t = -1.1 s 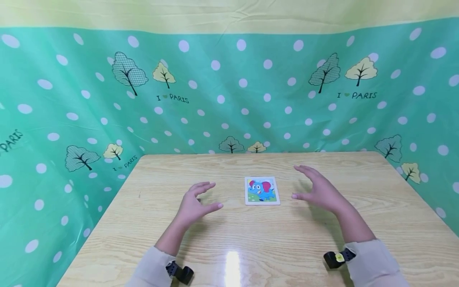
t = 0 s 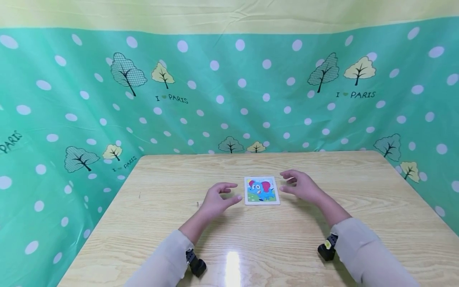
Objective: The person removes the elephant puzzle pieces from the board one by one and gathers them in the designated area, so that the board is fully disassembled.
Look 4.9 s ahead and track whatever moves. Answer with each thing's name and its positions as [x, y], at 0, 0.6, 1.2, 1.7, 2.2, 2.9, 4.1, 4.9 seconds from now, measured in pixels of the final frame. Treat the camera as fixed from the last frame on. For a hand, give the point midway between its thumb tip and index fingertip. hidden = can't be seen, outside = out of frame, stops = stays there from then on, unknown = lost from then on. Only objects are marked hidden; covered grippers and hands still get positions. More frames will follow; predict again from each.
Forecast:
left hand: [237, 192] [247, 189] [254, 188] [256, 188] [259, 189] stops
right hand: [279, 182] [272, 183] stops

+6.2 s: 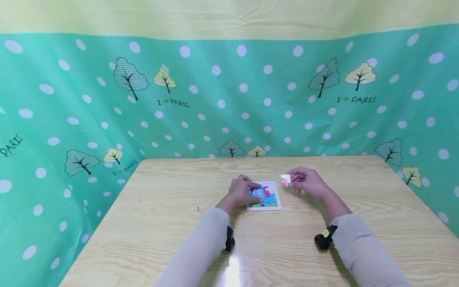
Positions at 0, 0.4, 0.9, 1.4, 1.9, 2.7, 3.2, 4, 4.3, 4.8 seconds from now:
right hand: [288, 181] [292, 180] [294, 181] [295, 180] [292, 180] [287, 180] [281, 184] [271, 190] [271, 194] [272, 196]

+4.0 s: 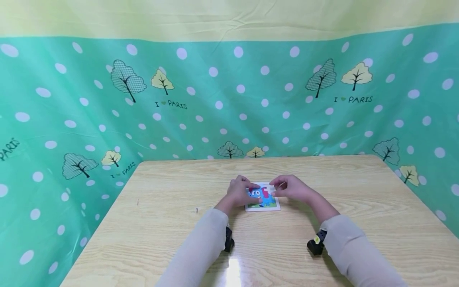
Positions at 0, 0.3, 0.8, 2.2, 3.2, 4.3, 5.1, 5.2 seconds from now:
red, blue and white puzzle piece: [270, 196] [270, 196] [270, 196] [270, 195] [274, 191] [286, 189] [300, 185] [301, 184]
right hand: [269, 190] [269, 194] [270, 196] [270, 198] [277, 189] [288, 187] [303, 184] [305, 183]

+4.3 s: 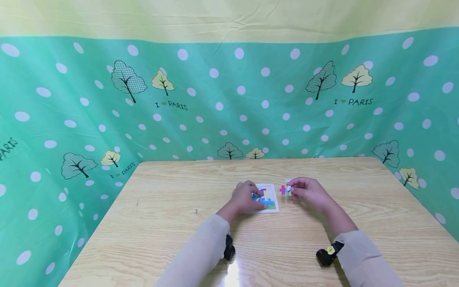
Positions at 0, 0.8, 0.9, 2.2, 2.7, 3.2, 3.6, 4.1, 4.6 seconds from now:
red, blue and white puzzle piece: [285, 191] [299, 186] [301, 186] [306, 181] stops
right hand: [288, 189] [302, 185] [304, 185] [308, 182] [308, 182] [308, 181] [306, 179] [303, 181] [297, 186]

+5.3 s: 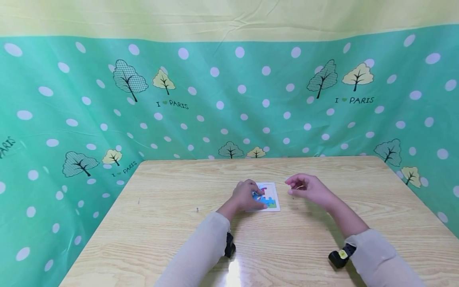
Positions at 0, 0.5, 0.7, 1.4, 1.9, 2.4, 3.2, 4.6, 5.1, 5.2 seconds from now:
blue and green puzzle corner piece: [272, 203] [272, 203] [272, 203] [272, 203] [271, 203] [272, 201] [274, 200] [295, 184] [308, 179] [310, 178]
right hand: [286, 189] [278, 192] [275, 195] [270, 203] [270, 203] [271, 203] [274, 198] [296, 183] [309, 179] [311, 178]

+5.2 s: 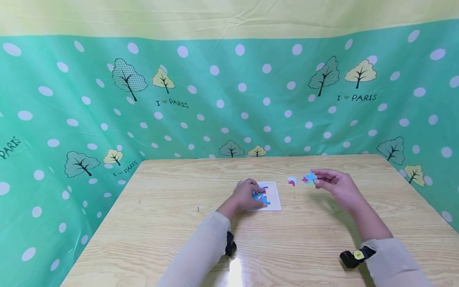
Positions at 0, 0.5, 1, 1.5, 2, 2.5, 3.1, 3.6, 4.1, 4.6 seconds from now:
blue and green puzzle corner piece: [311, 178] [323, 176] [327, 173] [329, 173] [327, 174] [324, 177] [325, 179] [324, 179] [324, 179] hidden
right hand: [312, 177] [324, 174] [329, 173] [331, 172] [331, 174] [326, 178] [326, 181] [326, 178] [322, 175] [315, 176]

